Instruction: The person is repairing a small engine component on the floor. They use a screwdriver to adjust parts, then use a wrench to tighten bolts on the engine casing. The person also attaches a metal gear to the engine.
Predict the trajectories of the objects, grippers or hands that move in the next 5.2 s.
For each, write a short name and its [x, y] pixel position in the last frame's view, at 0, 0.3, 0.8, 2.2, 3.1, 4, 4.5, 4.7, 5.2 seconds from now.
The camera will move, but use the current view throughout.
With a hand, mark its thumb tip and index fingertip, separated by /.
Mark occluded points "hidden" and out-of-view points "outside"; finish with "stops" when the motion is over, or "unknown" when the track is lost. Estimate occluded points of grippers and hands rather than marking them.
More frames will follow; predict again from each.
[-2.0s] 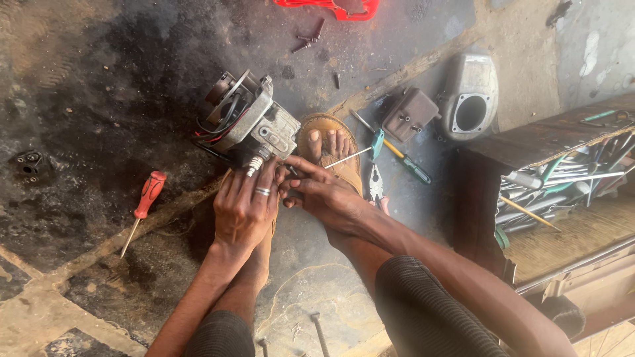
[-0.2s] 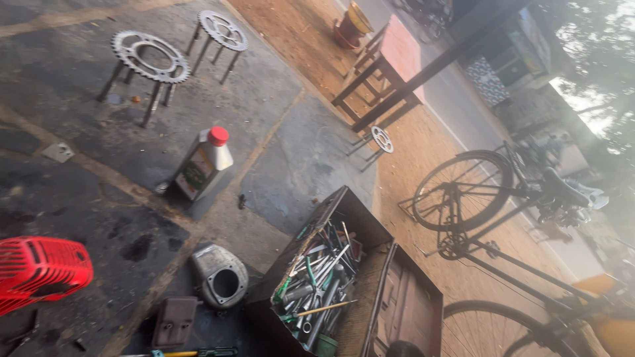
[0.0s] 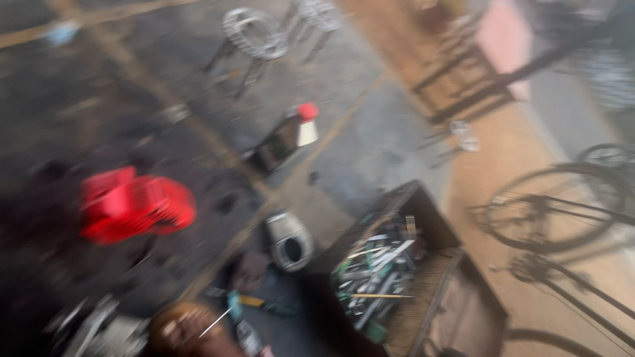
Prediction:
small metal engine: [99, 332] [126, 300] [141, 309] [135, 308] [134, 301] [109, 315] [109, 315] [114, 316] [111, 321]
teal T-handle wrench: [230, 309] [230, 309] [242, 297] [305, 321] stops
left hand: [175, 319]/[168, 322] [149, 323]/[141, 322] [145, 281]/[136, 276] [146, 280]/[139, 277] [129, 273]/[123, 274] outside [174, 307]/[118, 276] [180, 302]/[139, 279] [177, 317]/[151, 287]
right hand: [217, 327]/[206, 323] [241, 312]/[236, 305] [252, 301]/[251, 290] [228, 249]/[219, 242] [278, 263]/[276, 258] [269, 275]/[264, 263] [313, 293]/[310, 288] [319, 318]/[316, 307] [318, 342]/[318, 314]

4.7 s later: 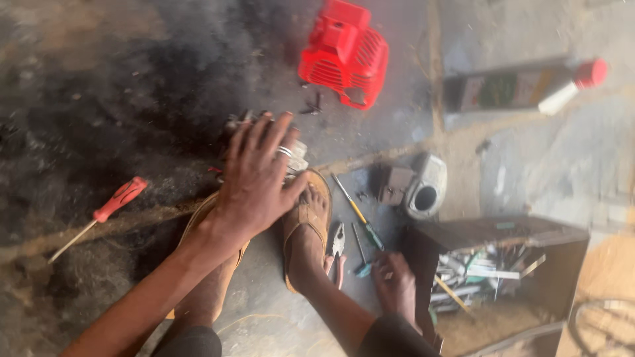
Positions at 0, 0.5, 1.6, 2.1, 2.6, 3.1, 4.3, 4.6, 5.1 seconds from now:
teal T-handle wrench: [362, 263] [362, 263] [403, 229] [315, 172] [304, 156] hidden [314, 159] hidden hidden
left hand: [311, 175]/[290, 128] [299, 185]/[292, 143] [304, 192]/[282, 132] [298, 201]/[288, 142] [301, 195]/[291, 139] [300, 181]/[295, 133] [301, 184]/[298, 125] [302, 178]/[289, 126] [277, 191]/[293, 132]
right hand: [376, 266]/[379, 256] [356, 281]/[369, 260] [397, 223]/[409, 210] [318, 188]/[317, 153] [308, 172]/[310, 144] [310, 180]/[306, 146] [294, 159]/[300, 148] [287, 152]/[303, 152] [304, 161]/[305, 153]

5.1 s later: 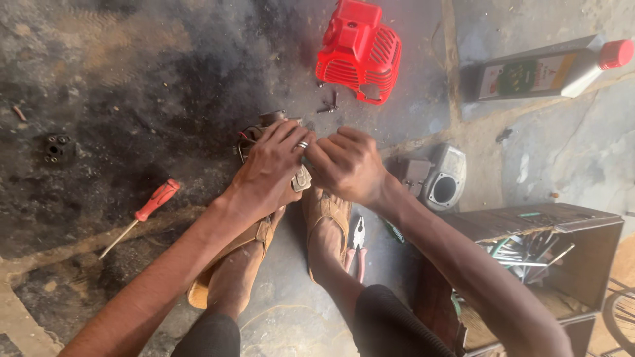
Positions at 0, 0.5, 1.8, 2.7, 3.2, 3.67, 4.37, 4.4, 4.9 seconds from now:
small metal engine: [278, 149] [284, 156] [285, 144] [293, 153] [301, 147] [298, 145] [298, 145] [298, 144] [308, 137]
teal T-handle wrench: hidden hidden hidden [313, 182] [322, 183] [307, 159] hidden hidden hidden
left hand: [295, 192]/[307, 136] [291, 190]/[312, 170] [313, 174]/[318, 164] [283, 177]/[274, 167] [293, 186]/[294, 172] [301, 175]/[314, 145] [315, 178]/[323, 151] [315, 182]/[323, 154] [301, 181]/[319, 168]
right hand: [317, 163]/[318, 155] [318, 184]/[322, 184] [296, 216]/[299, 208] [294, 197]/[291, 133] [296, 186]/[309, 140] [313, 201]/[322, 165] [324, 171]/[329, 170] [324, 173]/[331, 172] [337, 191]/[334, 179]

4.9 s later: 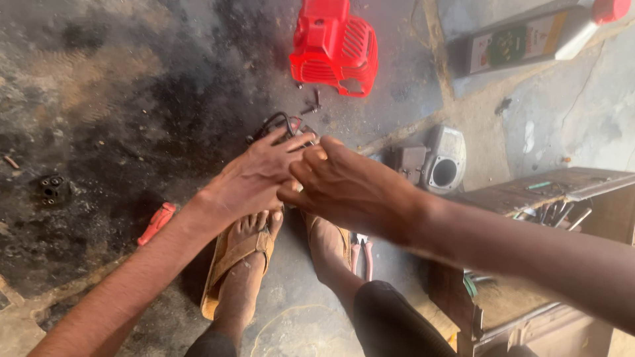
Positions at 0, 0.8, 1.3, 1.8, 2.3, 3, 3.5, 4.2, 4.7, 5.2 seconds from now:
small metal engine: [286, 144] [289, 146] [295, 145] [286, 158] [288, 164] [280, 160] [281, 162] [283, 152] [287, 153] [288, 156]
teal T-handle wrench: hidden [299, 167] [309, 178] [322, 193] [365, 204] hidden hidden [299, 201] [307, 199] [308, 202]
pink-handled pliers: [362, 246] [362, 246] [362, 246] [362, 246] [362, 246] [362, 246] [362, 246] [362, 246] [363, 245] [353, 266]
left hand: [286, 189]/[302, 173] [291, 193]/[302, 169] [301, 190]/[315, 157] [282, 214]/[308, 165] [273, 207]/[315, 159] [277, 213]/[314, 155] [279, 214]/[316, 159] [301, 188]/[306, 184] [307, 186]/[312, 182] [310, 189]/[311, 188]
right hand: [317, 197]/[311, 185] [306, 200]/[289, 177] [309, 210]/[313, 200] [346, 199]/[342, 189] [375, 219]/[366, 194] [329, 209]/[326, 202] [322, 219]/[324, 205] [368, 225]/[370, 201] [361, 270]/[374, 245] [351, 255]/[372, 221]

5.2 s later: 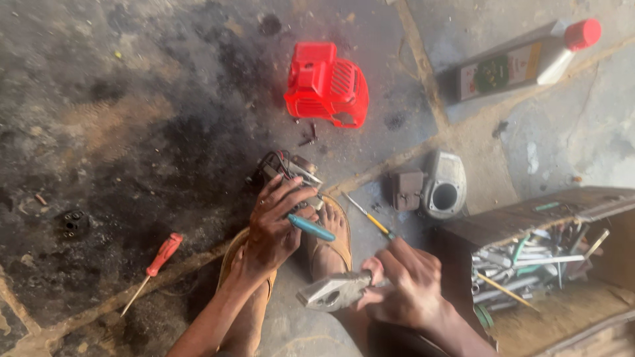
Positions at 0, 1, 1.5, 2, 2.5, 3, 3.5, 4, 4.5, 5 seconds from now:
teal T-handle wrench: [310, 227] [308, 226] [303, 221] [310, 228] [301, 225] hidden hidden hidden hidden [285, 220]
pink-handled pliers: [352, 290] [384, 303] [335, 248] [377, 259] stops
left hand: [311, 214]/[312, 213] [308, 212]/[309, 213] [310, 214]/[310, 213] [313, 222]/[311, 199] [317, 217]/[307, 182] [310, 217]/[288, 180] [307, 212]/[306, 183] [302, 214]/[301, 197] [300, 206]/[285, 170] [305, 213]/[293, 170]
right hand: [351, 278]/[370, 245] [359, 280]/[378, 253] [354, 268]/[368, 247] [368, 275]/[383, 262] [314, 260]/[315, 228] [271, 220]/[274, 202] [269, 229]/[280, 230] [285, 254]/[295, 246] [276, 215]/[289, 183] [295, 219]/[286, 209]

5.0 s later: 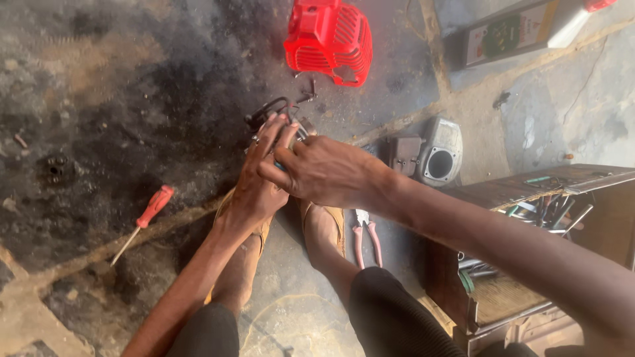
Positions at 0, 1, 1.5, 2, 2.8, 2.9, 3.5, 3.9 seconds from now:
small metal engine: [281, 134] [286, 131] [293, 141] [294, 145] [282, 140] stops
teal T-handle wrench: [281, 167] [294, 146] [435, 122] [377, 251] [376, 240] stops
small dark bolt: hidden hidden hidden hidden hidden hidden [296, 230] [320, 173]
left hand: [300, 172]/[289, 124] [295, 181]/[290, 121] [295, 182]/[294, 126] [267, 192]/[293, 140] [275, 193]/[256, 133] [269, 190]/[249, 140] [291, 239]/[291, 229] [270, 202]/[270, 191]
right hand: [290, 175]/[280, 164] [308, 173]/[294, 153] [384, 154]/[383, 120] [373, 242]/[369, 229] [374, 177]/[374, 169] [373, 176]/[373, 169] [298, 232]/[296, 225] [321, 183]/[323, 177]

